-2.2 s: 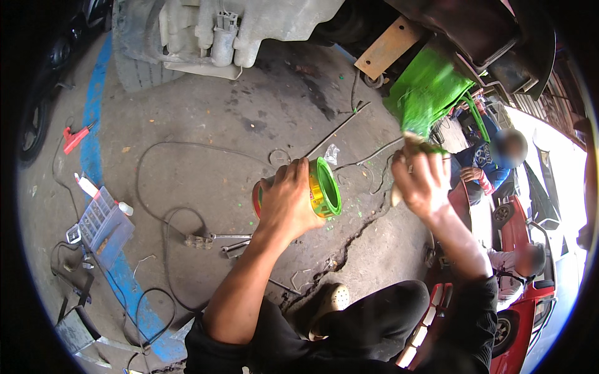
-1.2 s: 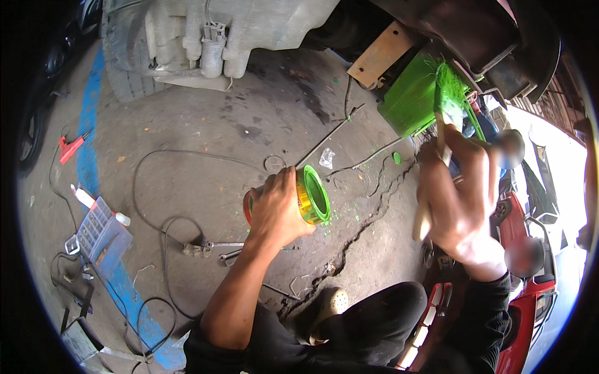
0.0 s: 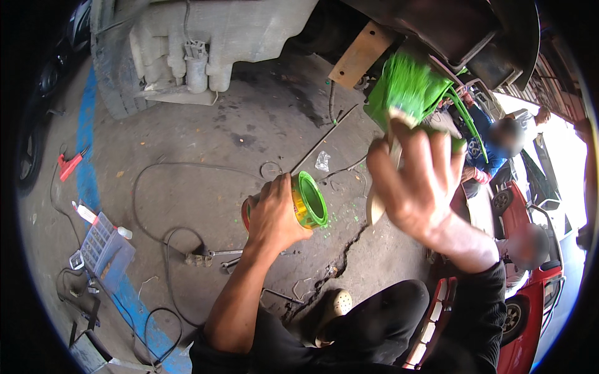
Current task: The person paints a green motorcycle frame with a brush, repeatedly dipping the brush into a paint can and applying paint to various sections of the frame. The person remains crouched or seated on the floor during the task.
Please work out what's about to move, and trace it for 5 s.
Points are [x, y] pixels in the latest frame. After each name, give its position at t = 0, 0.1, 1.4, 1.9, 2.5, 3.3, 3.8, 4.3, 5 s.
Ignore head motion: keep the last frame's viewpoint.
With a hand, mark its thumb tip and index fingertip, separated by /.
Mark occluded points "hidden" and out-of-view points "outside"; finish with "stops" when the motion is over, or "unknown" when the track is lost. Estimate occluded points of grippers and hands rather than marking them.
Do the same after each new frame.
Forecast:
yellow can of green paint: [295, 202] [297, 202] [293, 203] [285, 215] [278, 210] [285, 207] [289, 201] [291, 204] [302, 207]
wooden-handled paintbrush: [397, 129] [392, 114] [380, 195] [296, 211] [296, 194] [299, 202] [322, 191] [345, 189] [338, 201]
left hand: [305, 231]/[284, 173] [306, 231]/[286, 172] [295, 229]/[277, 172] [281, 236]/[278, 180] [278, 231]/[265, 180] [288, 231]/[272, 181] [289, 224]/[276, 175] [289, 228]/[275, 177] [299, 229]/[290, 181]
right hand: [373, 167]/[380, 159] [372, 147]/[380, 139] [375, 202]/[381, 196] [298, 224]/[295, 218] [293, 197]/[295, 188] [295, 206]/[294, 203] [338, 176]/[337, 178] [358, 190]/[356, 184] [354, 194]/[351, 194]

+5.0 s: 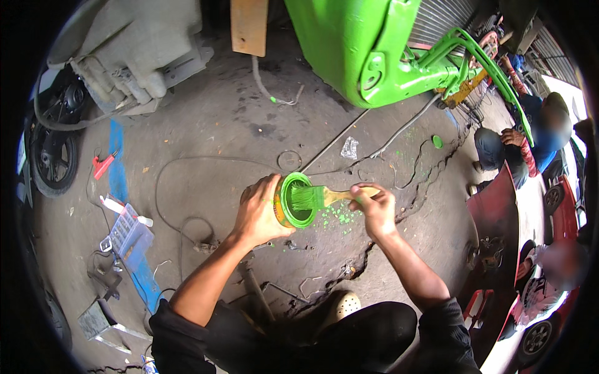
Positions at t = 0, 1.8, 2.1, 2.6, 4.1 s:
yellow can of green paint: [292, 201] [299, 162] [310, 158] [322, 157] [329, 160]
wooden-handled paintbrush: [335, 195] [349, 122] [318, 66] [373, 134] [347, 75]
left hand: [290, 225]/[275, 173] [312, 189]/[285, 138] [322, 188]/[297, 135] [335, 186]/[309, 133] [343, 187]/[319, 137]
right hand: [354, 187]/[354, 187] [346, 140]/[376, 147] [316, 83]/[333, 84] [354, 147]/[386, 171] [336, 92]/[353, 108]

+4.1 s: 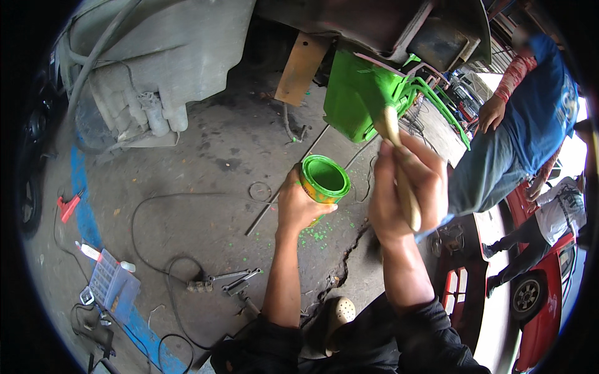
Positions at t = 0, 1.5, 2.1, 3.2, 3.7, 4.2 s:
wooden-handled paintbrush: [390, 136] [419, 162] [420, 142] [424, 139] [424, 165] [404, 181]
right hand: [379, 142]/[398, 153] [420, 173]/[440, 187] [413, 141]/[429, 155] [420, 143]/[437, 157] [422, 171]/[437, 184] [390, 184]/[411, 201]

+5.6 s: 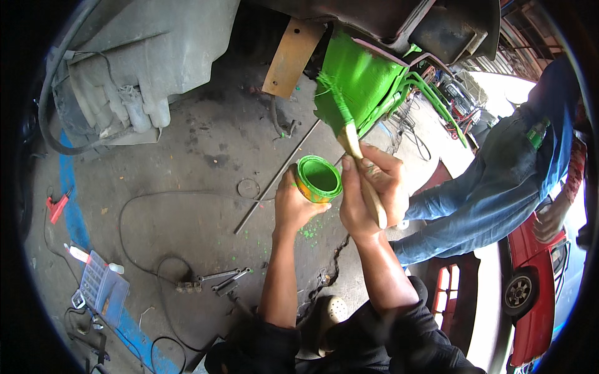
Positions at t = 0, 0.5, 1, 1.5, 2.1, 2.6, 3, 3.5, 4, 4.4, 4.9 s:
yellow can of green paint: [315, 182] [313, 188] [328, 231] [297, 230] [322, 234] [296, 223] [280, 218] [276, 218] [278, 219] [289, 217] [271, 207]
wooden-handled paintbrush: [353, 148] [384, 197] [349, 234] [324, 229] [335, 233] [307, 222] [301, 212] [297, 220] [296, 222] [296, 219] [302, 202]
left hand: [327, 202]/[303, 170] [316, 214]/[299, 167] [329, 255]/[321, 201] [304, 253]/[297, 210] [315, 259]/[304, 216] [300, 243]/[279, 196] [294, 238]/[260, 195] [294, 238]/[252, 197] [296, 240]/[254, 195] [297, 234]/[276, 196] [281, 223]/[250, 189]
right hand: [340, 159]/[361, 170] [381, 205]/[395, 203] [349, 234]/[343, 230] [327, 230]/[318, 225] [326, 238]/[327, 238] [314, 235]/[305, 227] [308, 221]/[301, 209] [304, 234]/[303, 232] [300, 235]/[302, 235] [300, 233]/[301, 230] [325, 195]/[316, 194]

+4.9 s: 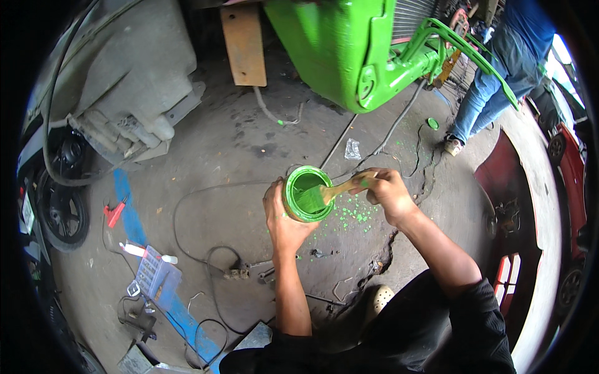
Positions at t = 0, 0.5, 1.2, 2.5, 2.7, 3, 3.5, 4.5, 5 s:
yellow can of green paint: [307, 195] [310, 196] [323, 197] [342, 183] [337, 187] [342, 193] [335, 184] [349, 180] [345, 180]
wooden-handled paintbrush: [337, 189] [351, 183] [364, 201] [387, 174] [392, 176] [377, 196] [414, 188] [312, 40] [318, 25]
left hand: [321, 210]/[282, 178] [322, 216]/[287, 178] [333, 222]/[304, 179] [352, 210]/[314, 163] [350, 211]/[313, 167] [350, 219]/[322, 172] [349, 209]/[315, 169] [367, 200]/[333, 164] [363, 203]/[327, 165]
right hand: [363, 180]/[353, 179] [372, 168]/[367, 177] [382, 212]/[376, 196] [389, 169]/[386, 166] [394, 172]/[393, 168] [382, 207]/[378, 203] [408, 198]/[414, 182] [306, 65]/[309, 45] [308, 38]/[318, 12]

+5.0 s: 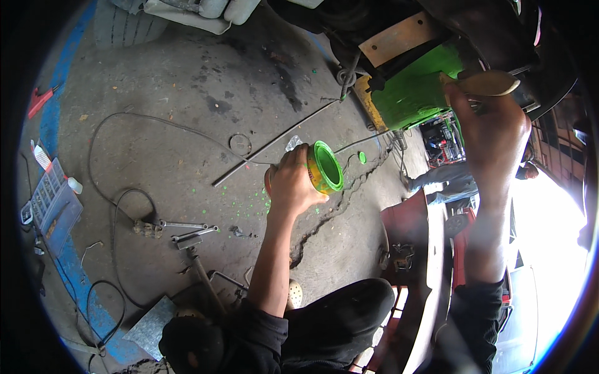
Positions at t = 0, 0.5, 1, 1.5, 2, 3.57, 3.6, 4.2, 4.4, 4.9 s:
yellow can of green paint: [316, 169] [318, 164] [312, 162] [311, 166] [311, 167] [299, 175] stops
wooden-handled paintbrush: [459, 86] [480, 88] [438, 126] [427, 117] [497, 116] [461, 179] [454, 175] [435, 136] [437, 146] [435, 173]
left hand: [323, 196]/[307, 148] [322, 189]/[304, 140] [317, 188]/[298, 138] [316, 191]/[298, 145] [314, 190]/[297, 147] [306, 198]/[290, 155] [304, 198]/[288, 155] stops
right hand: [449, 85]/[462, 81] [470, 90]/[480, 80] [426, 128]/[431, 123] [419, 118]/[430, 118] [482, 113]/[487, 110] [451, 180]/[471, 178] [442, 178]/[463, 175] [420, 135]/[444, 146] [424, 146]/[447, 155] [416, 176]/[443, 180]

